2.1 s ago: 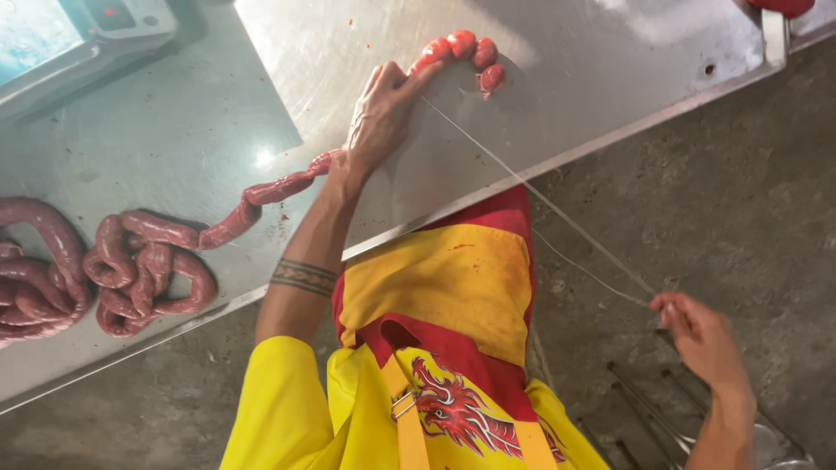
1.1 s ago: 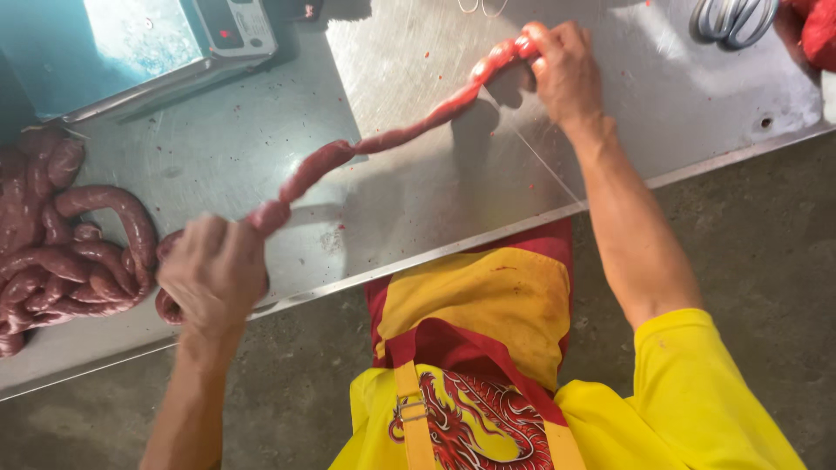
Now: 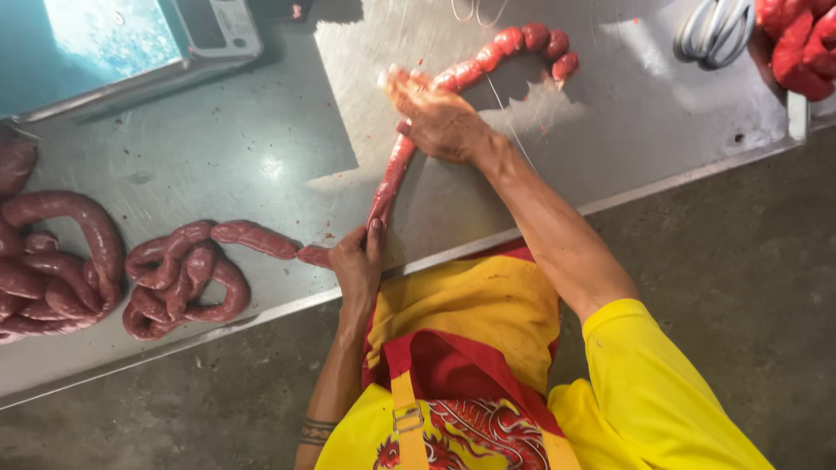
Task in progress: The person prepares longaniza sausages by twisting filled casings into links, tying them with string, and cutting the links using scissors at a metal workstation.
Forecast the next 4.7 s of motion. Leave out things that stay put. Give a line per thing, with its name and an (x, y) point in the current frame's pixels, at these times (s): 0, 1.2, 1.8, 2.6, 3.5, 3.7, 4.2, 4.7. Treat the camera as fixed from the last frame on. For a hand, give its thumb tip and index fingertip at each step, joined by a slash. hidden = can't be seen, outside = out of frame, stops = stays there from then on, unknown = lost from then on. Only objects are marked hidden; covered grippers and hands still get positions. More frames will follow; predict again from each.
long red sausage strand: (389, 183) (309, 245) (319, 248) (370, 188) (376, 201) (366, 209) (390, 180) (384, 161)
white tying string: (509, 124) (633, 180) (506, 194) (494, 147) (533, 199) (533, 199) (590, 173) (594, 142)
left hand: (378, 224)/(376, 233) (468, 126)/(498, 103) (455, 103)/(447, 85) (455, 133)/(439, 76) (448, 136)/(434, 105) (437, 133)/(435, 123) (490, 114)/(499, 96) (464, 125)/(480, 116)
right hand: (404, 132)/(390, 84) (790, 287)/(823, 272) (565, 290)/(564, 255) (533, 94)/(542, 35) (486, 178)/(540, 148) (524, 91)/(535, 52) (620, 227)/(653, 206) (699, 293)/(755, 265)

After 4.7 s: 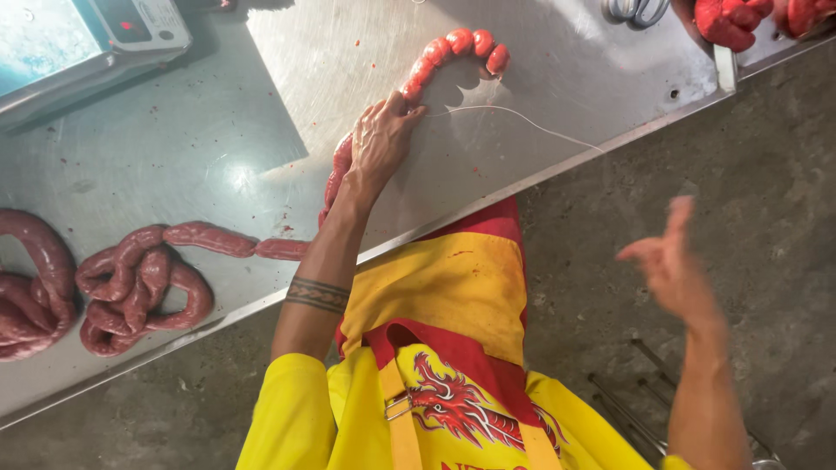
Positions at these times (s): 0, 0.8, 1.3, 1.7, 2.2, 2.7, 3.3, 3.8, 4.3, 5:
long red sausage strand: (338, 167) (346, 162) (289, 246) (289, 245) (288, 245) (278, 245) (283, 252) (339, 195) (336, 197) (325, 199)
white tying string: (542, 128) (612, 219) (544, 187) (541, 249) (486, 135) (505, 221) (512, 246) (495, 146) (510, 228) (523, 220)
right hand: (664, 263)/(713, 230) (626, 274)/(638, 245) (647, 331)/(631, 308) (643, 358)/(632, 346) (522, 79)/(517, 64) (643, 333)/(636, 333) (602, 331)/(600, 323) (554, 118)/(576, 94) (609, 299)/(610, 255) (657, 320)/(644, 310)

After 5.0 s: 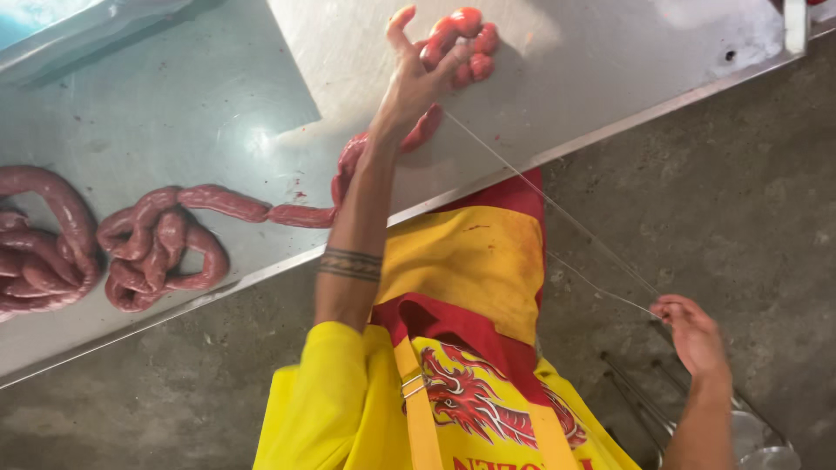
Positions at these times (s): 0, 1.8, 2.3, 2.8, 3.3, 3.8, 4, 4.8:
long red sausage strand: (347, 163) (331, 140) (347, 122) (345, 138) (343, 130) (359, 95) (347, 126) (355, 145)
white tying string: (549, 200) (537, 101) stops
left hand: (458, 66)/(428, 21) (304, 197)/(286, 212) (345, 145)/(321, 125) (347, 183)/(320, 162) (340, 186)/(328, 175) (341, 180)/(335, 166) (339, 183)/(335, 172) (358, 177)/(349, 160)
right hand: (682, 314)/(668, 302) outside (462, 15)/(461, 2) (389, 126)/(381, 100) (486, 1)/outside (320, 160)/(293, 116) (367, 96)/(345, 50) (349, 125)/(325, 80)

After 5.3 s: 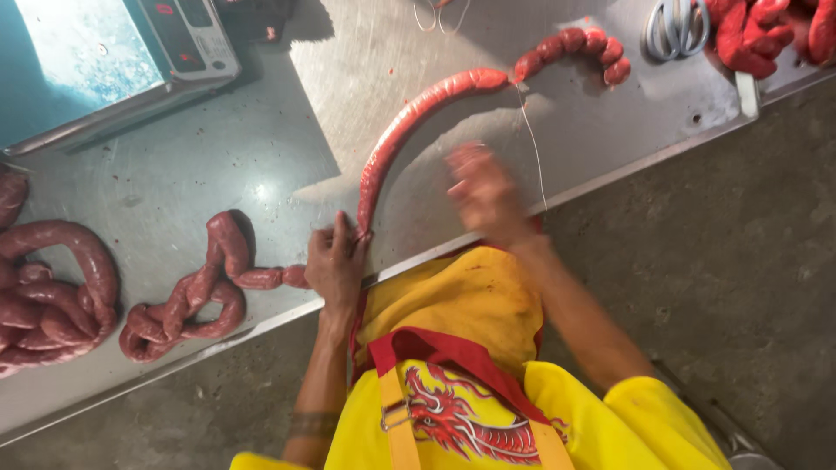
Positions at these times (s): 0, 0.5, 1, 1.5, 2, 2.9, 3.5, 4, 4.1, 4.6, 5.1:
long red sausage strand: (374, 170) (374, 168) (400, 146) (391, 152) (370, 160) (376, 167) (458, 126) (369, 179) (371, 180) (438, 131) (422, 111)
white tying string: (536, 150) (562, 164) (580, 174) (521, 187) (559, 193) (529, 184) (549, 167) (522, 222) (535, 238) (571, 172) hidden
left hand: (362, 234)/(347, 219) (358, 238)/(340, 221) (508, 113)/(531, 96) (468, 126)/(498, 111) (342, 197)/(327, 204) (380, 224)/(359, 186) (454, 140)/(469, 84) (455, 111)/(448, 99) (455, 109)/(449, 97) (426, 153)/(445, 95) (422, 128)/(411, 114)
right hand: (457, 187)/(453, 163) (522, 75)/(537, 37) (647, 256)/(671, 235) (650, 132)/(695, 101) (562, 108)/(590, 57) (581, 265)/(613, 248) (637, 154)/(656, 127) (592, 344)/(576, 322) (637, 377)/(626, 364) (716, 197)/(726, 174) (519, 318)/(517, 306)

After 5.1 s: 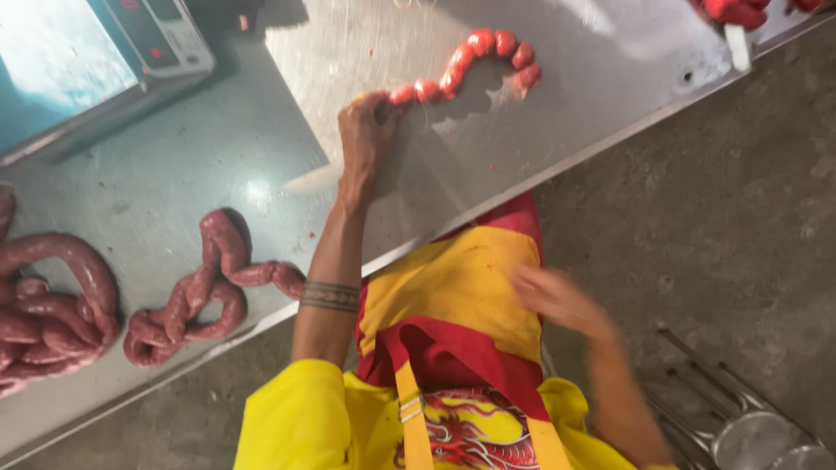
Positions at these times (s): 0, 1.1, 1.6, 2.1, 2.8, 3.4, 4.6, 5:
long red sausage strand: (400, 95) (391, 102) (397, 131) (382, 123) (367, 159) (387, 115) (352, 121) (354, 135)
white tying string: hidden (521, 228) (514, 134) (501, 234) (498, 137) (557, 316) (567, 158) (513, 163)
left hand: (401, 113)/(389, 100) (391, 129)/(405, 118) (397, 148)/(375, 95) (379, 133)/(370, 118) (368, 174)/(323, 131) (368, 152)/(369, 138) (352, 167)/(369, 137) (349, 163)/(315, 131)
right hand: (520, 299)/(518, 287) (645, 340)/(631, 330) (582, 44)/(581, 45) (643, 351)/(637, 350) (562, 71)/(589, 35) (679, 393)/(667, 380) (809, 204)/outside (349, 164)/(331, 135)

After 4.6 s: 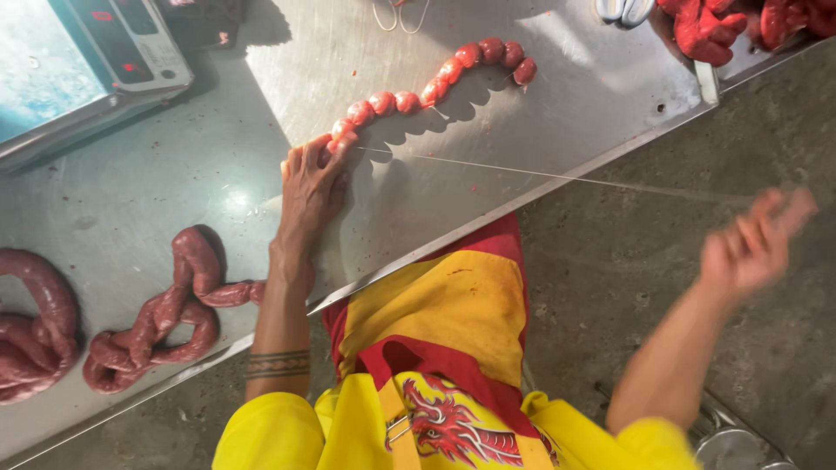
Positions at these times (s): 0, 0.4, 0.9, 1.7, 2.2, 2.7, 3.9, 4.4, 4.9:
long red sausage strand: (344, 131) (344, 144) (336, 152) (328, 178) (321, 178) (331, 196) (319, 147) (337, 173) (323, 169)
white tying string: (549, 175) (496, 179) (541, 308) (358, 206) (456, 205) (455, 215) (435, 218) (481, 161) (433, 231)
left hand: (342, 175)/(359, 146) (338, 171)/(305, 138) (334, 174)/(349, 158) (330, 190)/(312, 176) (327, 229)/(336, 206) (324, 213)/(278, 194) (308, 164)/(312, 164) (332, 194)/(329, 185) (319, 183)/(318, 183)
right hand: (768, 225)/(799, 200) (338, 173)/(321, 143) (643, 375)/(640, 349) (500, 337)/(485, 298) (704, 283)/(743, 268) (347, 253)/(326, 222) (618, 295)/(604, 293) (590, 80)/(604, 53) (561, 326)/(551, 297)

